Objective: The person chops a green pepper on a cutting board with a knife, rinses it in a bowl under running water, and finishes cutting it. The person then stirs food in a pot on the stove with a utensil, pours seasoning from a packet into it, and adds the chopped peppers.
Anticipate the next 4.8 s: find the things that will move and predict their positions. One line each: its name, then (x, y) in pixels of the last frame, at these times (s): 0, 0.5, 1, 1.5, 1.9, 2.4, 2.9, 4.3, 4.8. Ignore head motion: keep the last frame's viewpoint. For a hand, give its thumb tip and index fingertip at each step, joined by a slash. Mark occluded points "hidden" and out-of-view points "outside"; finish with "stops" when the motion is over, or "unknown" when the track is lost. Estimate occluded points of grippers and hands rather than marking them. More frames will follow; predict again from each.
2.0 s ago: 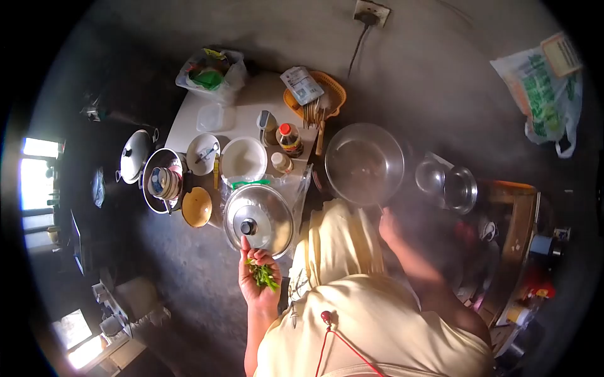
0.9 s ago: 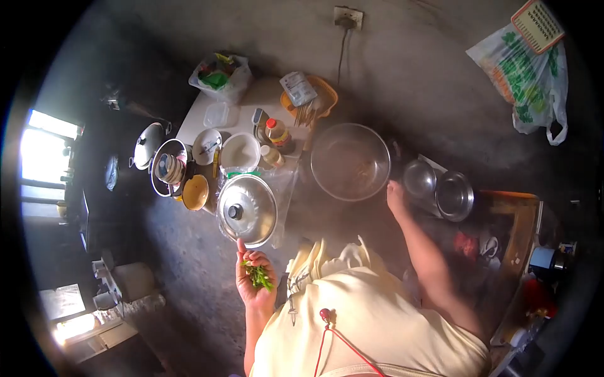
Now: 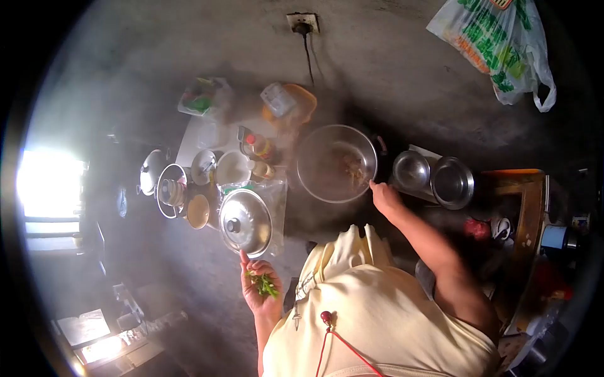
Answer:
chopped green peppers: (264, 285) (266, 292) (268, 292) (263, 286) (255, 290) (246, 287) (245, 295) stops
long-handled stirring utensil: (361, 177) (344, 191) (357, 181) (369, 183) (358, 183) (346, 183) (340, 173) (360, 174) (340, 181)
left hand: (242, 265)/(240, 252) (243, 274)/(240, 262) (245, 272)/(242, 261) (241, 269)/(239, 257) (233, 274)/(231, 263) (226, 272)/(224, 261) (225, 281)/(223, 270) stops
right hand: (373, 186)/(374, 187) (361, 199)/(358, 197) (368, 188)/(363, 185) (383, 177)/(384, 179) (375, 168)/(372, 166) (359, 194)/(357, 190) (352, 182)/(349, 178) (371, 184)/(369, 179) (355, 191)/(349, 189)

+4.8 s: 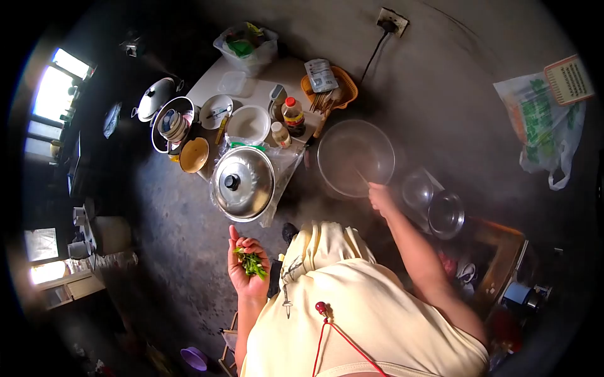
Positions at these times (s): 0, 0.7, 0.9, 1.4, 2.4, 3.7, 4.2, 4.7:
chopped green peppers: (251, 263) (246, 270) (249, 268) (253, 264) (264, 259) (250, 260) stops
long-handled stirring utensil: (361, 176) (354, 188) (364, 175) (363, 177) (379, 177) (376, 179) (377, 164) (367, 177)
left hand: (230, 241)/(232, 228) (226, 249)/(227, 236) (227, 245)/(228, 232) (232, 243)/(232, 230) (244, 234)/(245, 221) (231, 238)/(232, 225) (229, 241)/(229, 228) unknown
right hand: (372, 191)/(367, 187) (371, 200)/(367, 193) (375, 186)/(372, 182) (377, 185)/(373, 181) (395, 197)/(390, 191) (380, 191)/(381, 186) (380, 177)/(379, 173) (375, 191)/(373, 184)

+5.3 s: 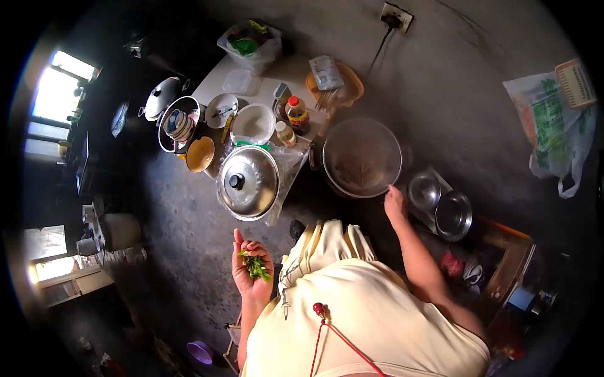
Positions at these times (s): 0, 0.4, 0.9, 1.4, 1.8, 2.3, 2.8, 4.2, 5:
long-handled stirring utensil: (381, 180) (368, 163) (378, 174) (381, 180) (386, 180) (361, 190) (375, 167) (386, 185) (370, 176)
left hand: (235, 245)/(236, 231) (237, 244)/(238, 230) (238, 237)/(239, 224) (242, 236)/(244, 223) (246, 234)/(249, 221) (246, 238)/(247, 224) (246, 239)/(247, 225) (242, 240)/(243, 226) (238, 245)/(240, 232)
right hand: (388, 191)/(388, 185) (380, 177)/(379, 170) (386, 187)/(384, 181) (391, 200)/(387, 197) (393, 195)/(392, 190) (381, 208)/(377, 200) (386, 175)/(385, 175) (391, 198)/(390, 194) (378, 188)/(373, 188)

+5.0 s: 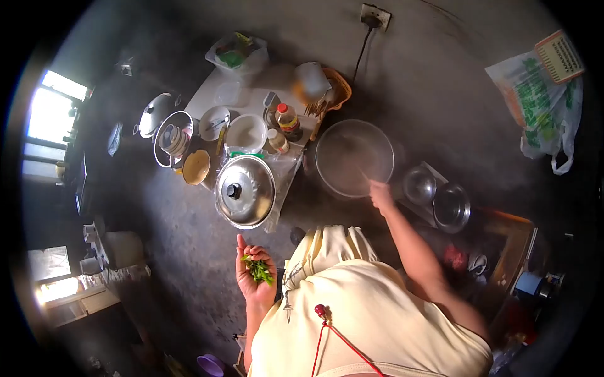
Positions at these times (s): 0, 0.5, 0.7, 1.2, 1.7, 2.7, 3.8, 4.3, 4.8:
chopped green peppers: (259, 270) (259, 267) (263, 262) (272, 249) (301, 205) hidden hidden hidden hidden
long-handled stirring utensil: (363, 174) (356, 170) (351, 181) (369, 183) (371, 183) (362, 179) hidden hidden hidden
right hand: (372, 186)/(368, 186) (368, 184)/(365, 178) (370, 198)/(367, 192) (379, 201)/(376, 194) (385, 205)/(381, 197) (372, 192)/(370, 186) unknown

